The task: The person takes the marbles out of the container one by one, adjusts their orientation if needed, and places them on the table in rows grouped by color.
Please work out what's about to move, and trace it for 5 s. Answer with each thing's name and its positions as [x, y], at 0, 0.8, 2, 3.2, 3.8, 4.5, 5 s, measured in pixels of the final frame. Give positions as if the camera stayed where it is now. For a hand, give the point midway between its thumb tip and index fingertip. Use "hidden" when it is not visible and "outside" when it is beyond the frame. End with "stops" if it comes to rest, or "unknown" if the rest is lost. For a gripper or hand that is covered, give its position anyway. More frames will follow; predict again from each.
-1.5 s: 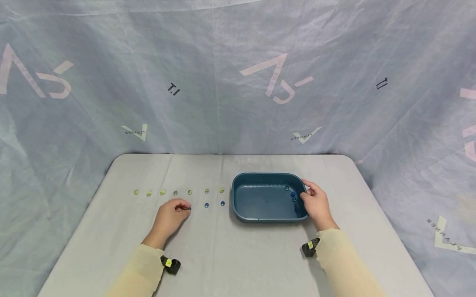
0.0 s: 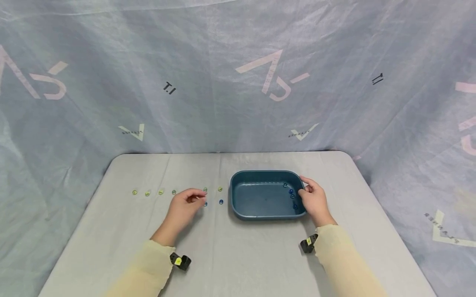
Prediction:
dark blue glass marble: hidden hidden hidden hidden [285, 198] [252, 193] [217, 195]
left hand: [205, 198] [282, 201] [298, 208] [296, 211] [286, 199] [253, 194] [217, 197]

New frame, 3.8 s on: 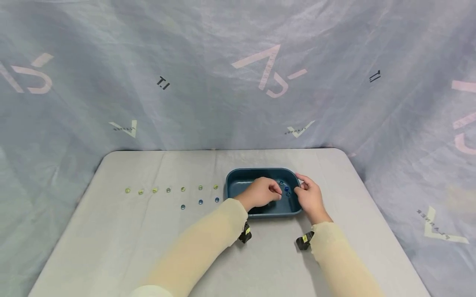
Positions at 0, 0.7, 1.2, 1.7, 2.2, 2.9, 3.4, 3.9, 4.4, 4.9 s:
dark blue glass marble: [281, 196] [249, 192] [213, 194] [177, 193] [163, 195] [168, 204] stops
left hand: [283, 197] [250, 192] [213, 195] [176, 192] [162, 196] [167, 204] stops

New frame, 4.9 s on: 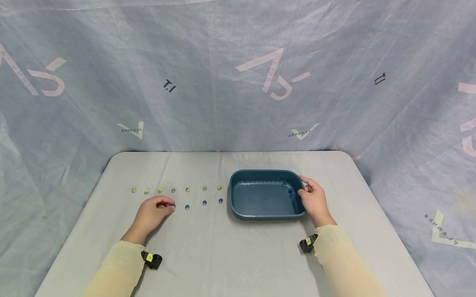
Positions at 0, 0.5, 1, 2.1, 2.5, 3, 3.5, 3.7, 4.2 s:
left hand: [174, 207] [179, 204] [220, 205] [290, 196] [294, 187] [292, 192] [295, 198] [296, 199] [291, 204]

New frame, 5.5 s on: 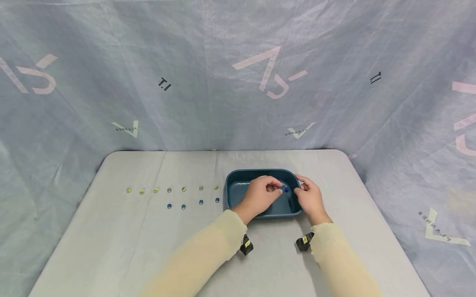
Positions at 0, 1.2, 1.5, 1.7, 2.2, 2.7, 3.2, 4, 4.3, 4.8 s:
blue glass marble: [281, 188] [207, 196] [184, 194] [170, 195] [148, 203] [151, 202] [153, 205] stops
left hand: [283, 189] [210, 197] [186, 195] [171, 196] [148, 203] [150, 204] [153, 207] stops

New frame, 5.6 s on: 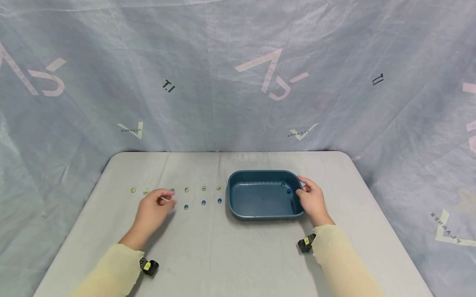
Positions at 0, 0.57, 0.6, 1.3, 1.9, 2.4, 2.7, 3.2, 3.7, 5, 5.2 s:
dark blue glass marble: [288, 191] [288, 191] [288, 191] hidden hidden hidden hidden [287, 194] [287, 188] [199, 196] [178, 201]
left hand: [174, 198] [246, 202] [250, 202] [291, 189] [293, 190] [294, 195] [291, 193] [289, 197] [289, 189] [200, 197] [179, 202]

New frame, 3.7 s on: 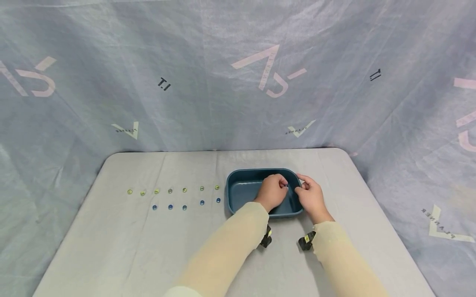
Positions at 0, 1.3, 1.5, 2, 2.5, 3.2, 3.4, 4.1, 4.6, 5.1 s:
dark blue glass marble: [286, 186] [197, 196] [176, 202] [151, 209] [140, 212] [132, 202] [138, 200] [141, 205] stops
left hand: [288, 187] [198, 197] [177, 203] [152, 211] [140, 214] [133, 203] [138, 200] stops

